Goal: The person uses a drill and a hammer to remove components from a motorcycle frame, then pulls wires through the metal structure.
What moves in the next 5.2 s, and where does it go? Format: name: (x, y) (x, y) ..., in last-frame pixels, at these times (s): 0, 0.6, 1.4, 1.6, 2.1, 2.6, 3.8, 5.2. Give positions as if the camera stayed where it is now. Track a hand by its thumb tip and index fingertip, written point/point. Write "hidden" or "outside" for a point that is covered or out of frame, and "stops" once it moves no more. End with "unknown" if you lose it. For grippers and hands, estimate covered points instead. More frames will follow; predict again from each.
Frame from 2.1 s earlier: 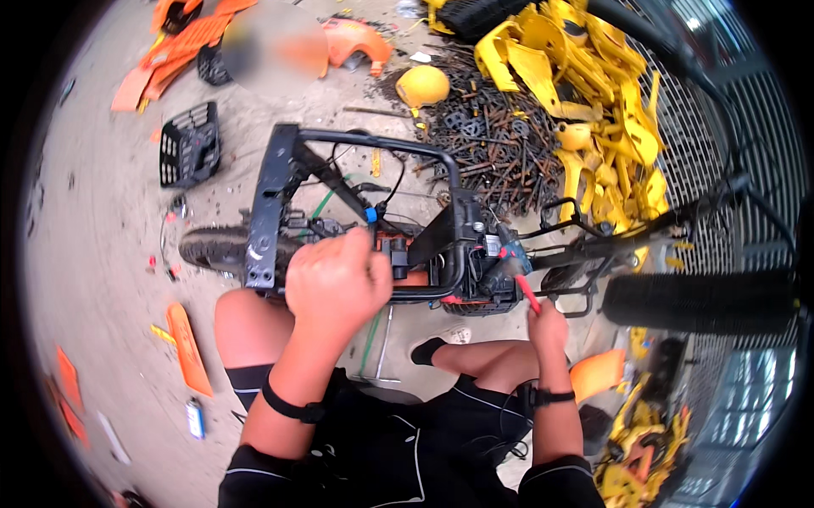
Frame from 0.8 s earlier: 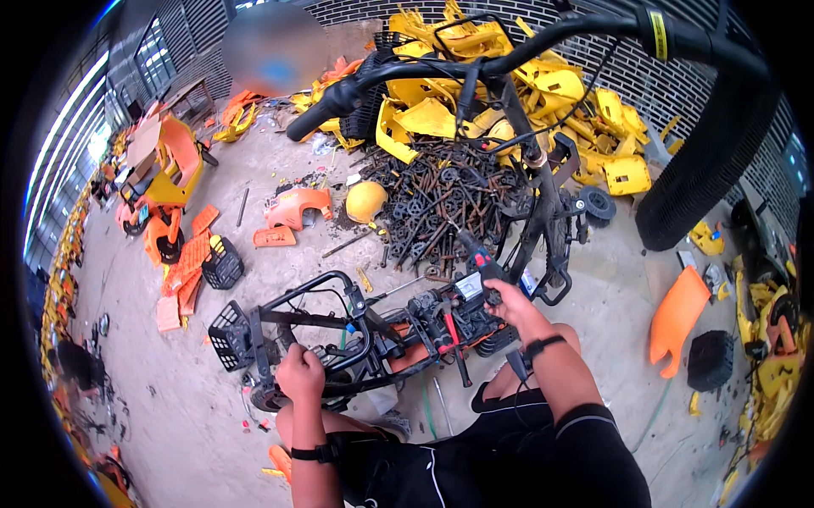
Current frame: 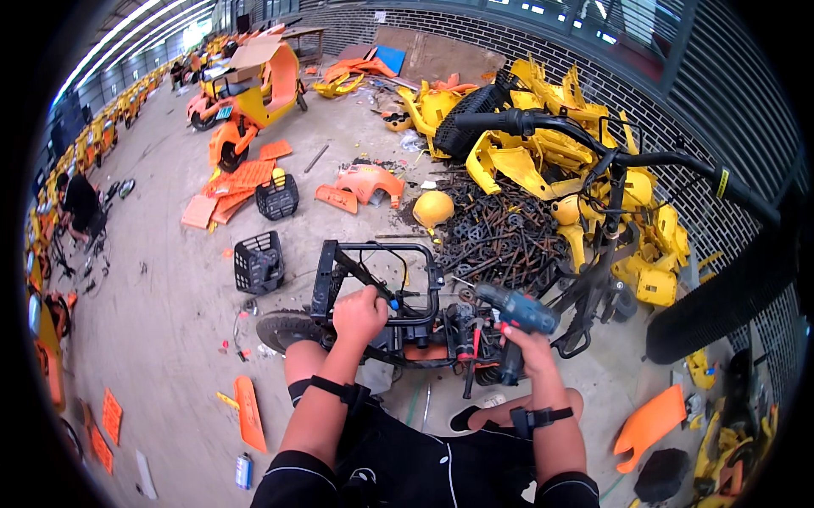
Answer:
blue cordless drill: (519, 320) (526, 274) (471, 209) (459, 208) (453, 211) (464, 209) (460, 201) (471, 201)
small metal punch: hidden hidden hidden hidden (425, 174) hidden (449, 168) hidden
left hand: (375, 298)/(371, 303) (378, 297)/(372, 304) (384, 268)/(381, 269) (450, 173)/(446, 173) (443, 162)/(449, 178) (463, 165)/(463, 176) (466, 158)/(468, 177) (493, 166)/(489, 185)
right hand: (508, 328)/(505, 316) (506, 292)/(502, 273) (491, 213)/(491, 207) (483, 210)/(487, 207) (475, 210)/(478, 208) (490, 212)/(491, 206) (480, 208)/(481, 203) (493, 226)/(494, 213)

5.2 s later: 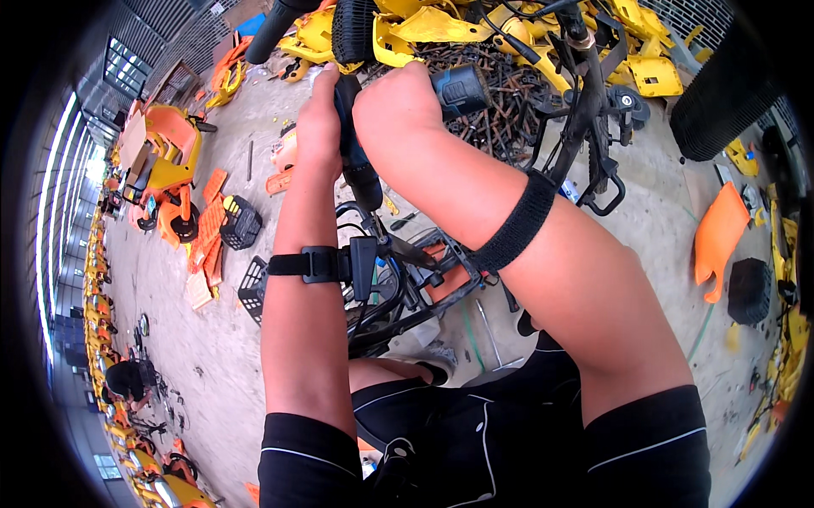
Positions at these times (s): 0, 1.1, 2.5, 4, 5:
blue cordless drill: (356, 117) (371, 123) (376, 119) (281, 202) (285, 265)
left hand: (331, 66)/(351, 89) (360, 63)/(379, 79) (368, 61)/(388, 79) (212, 185)/(249, 170) (220, 293)/(250, 265)
right hand: (390, 135)/(384, 115) (403, 138)/(395, 116) (405, 140)/(398, 115) (294, 187)/(286, 175) (273, 234)/(273, 231)

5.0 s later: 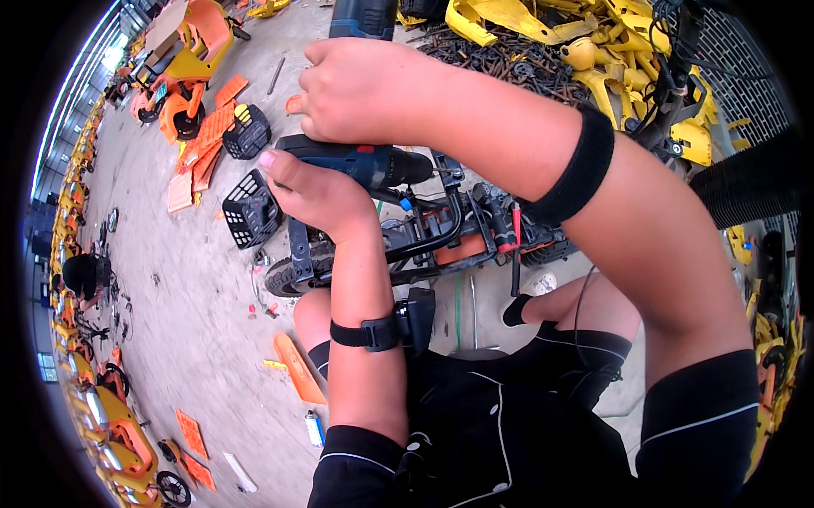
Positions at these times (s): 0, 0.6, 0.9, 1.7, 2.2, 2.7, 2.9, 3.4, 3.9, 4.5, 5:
blue cordless drill: (354, 152) (472, 67) (487, 70) (458, 75) (438, 72) (440, 69) (436, 69) (444, 66) (442, 67) (435, 70) (460, 70)
small metal punch: hidden (419, 34) (445, 33) (404, 40) (384, 44) (385, 43) (382, 47) (395, 40) (390, 42) (384, 46) (417, 37)
left hand: (260, 156)/(303, 142) (432, 11)/(412, 27) (469, 15)/(450, 24) (420, 18)/(426, 40) (394, 20)/(409, 46) (396, 18)/(411, 44) (393, 20)/(410, 44) (408, 16)/(416, 42) (401, 17)/(412, 44) (394, 22)/(412, 48) (446, 16)/(445, 32)
right hand: (355, 113)/(355, 111) (480, 55)/(477, 52) (510, 65)/(508, 56) (481, 62)/(480, 50) (462, 63)/(463, 49) (464, 66)/(465, 49) (463, 67)/(464, 52) (468, 58)/(470, 40) (466, 61)/(467, 42) (465, 65)/(468, 45) (495, 69)/(501, 53)

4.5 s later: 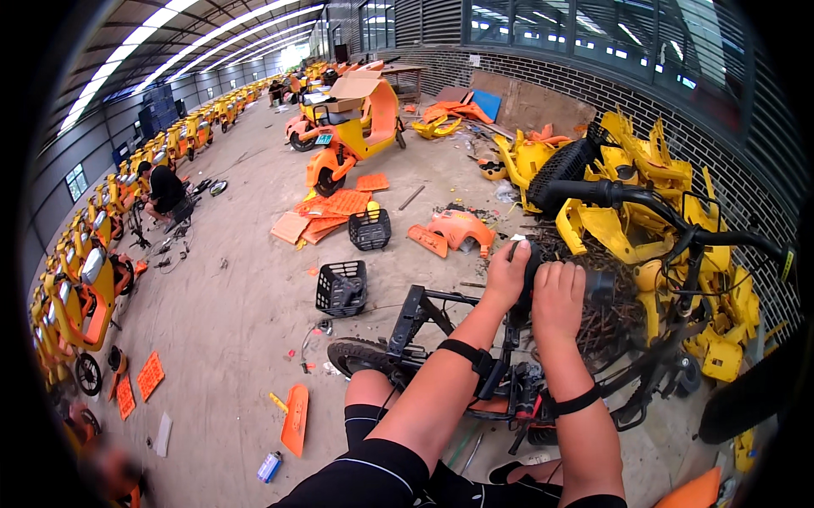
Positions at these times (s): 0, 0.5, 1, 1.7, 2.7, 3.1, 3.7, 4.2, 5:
blue cordless drill: (532, 277) (544, 281) (553, 278) (535, 277) (536, 281) (539, 282) (554, 283) (549, 281) (541, 277)
small metal punch: (513, 250) (531, 251) (539, 253) (517, 253) (518, 256) (523, 255) (540, 255) (536, 253) (526, 250)
left hand: (524, 240)/(525, 257) (550, 246)/(546, 252) (548, 244)/(545, 254) (534, 245)/(535, 252) (530, 248)/(532, 252) (539, 252)/(533, 250) (554, 249)/(546, 253) (551, 247)/(544, 249) (538, 241)/(538, 255)
right hand: (547, 280)/(553, 269) (561, 287)/(568, 279) (558, 286)/(566, 279) (552, 285)/(559, 276) (548, 287)/(554, 274) (553, 286)/(556, 282) (566, 288)/(570, 280) (562, 284)/(567, 275) (556, 283)/(561, 271)

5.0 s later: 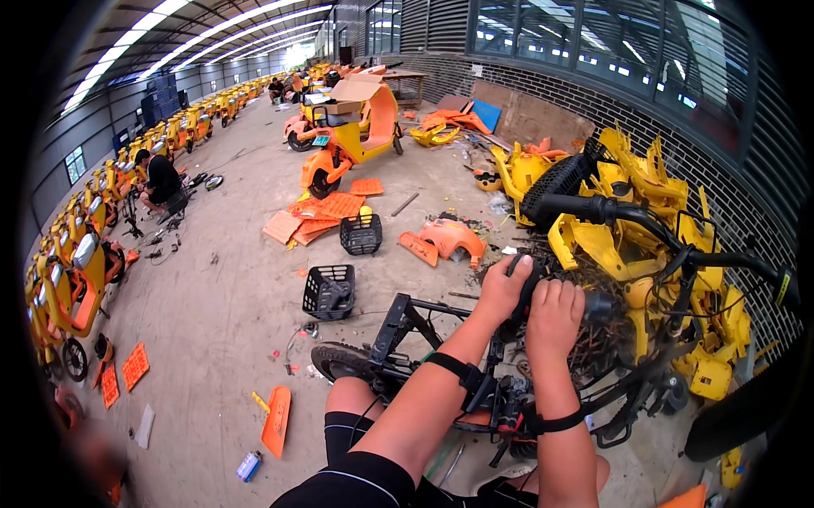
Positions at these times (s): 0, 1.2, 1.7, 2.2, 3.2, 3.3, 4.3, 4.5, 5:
blue cordless drill: (528, 292) (529, 292) (529, 297) (526, 300) (527, 305) (527, 303) (538, 308) (538, 310) (541, 302)
left hand: (527, 256)/(526, 269) (527, 256)/(527, 270) (528, 261)/(526, 270) (525, 264)/(521, 266) (556, 256)/(538, 262) (555, 255)/(536, 264) (561, 251)/(550, 261) (554, 259)/(550, 256) (539, 260)/(536, 271)

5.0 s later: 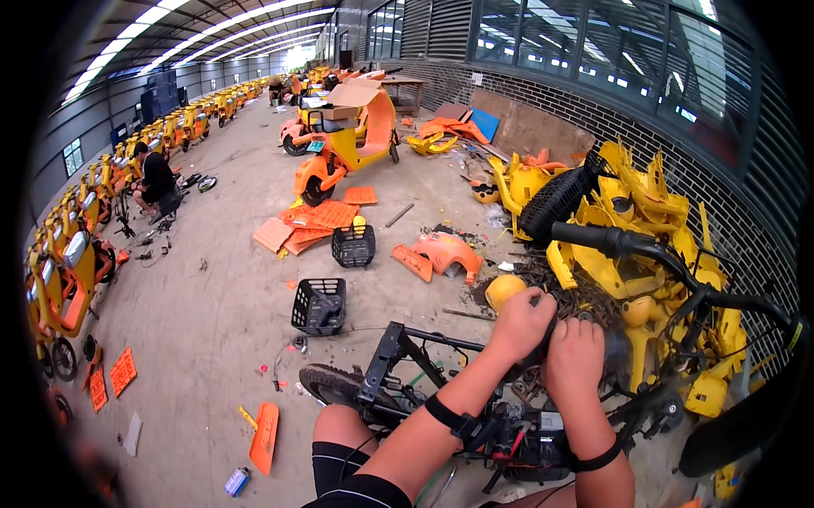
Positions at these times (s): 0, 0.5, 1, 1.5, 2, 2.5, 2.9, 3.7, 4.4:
small metal punch: (535, 300) (543, 309) (523, 303) (514, 308) (533, 303) (521, 299) (520, 302) (519, 301) (533, 303)
left hand: (546, 296)/(542, 306) (557, 303)/(551, 309) (536, 294)/(533, 300) (526, 303)/(525, 307) (543, 300)/(538, 302) (533, 295)/(530, 296) (531, 297)/(529, 302) (532, 296)/(530, 302) (545, 298)/(540, 302)

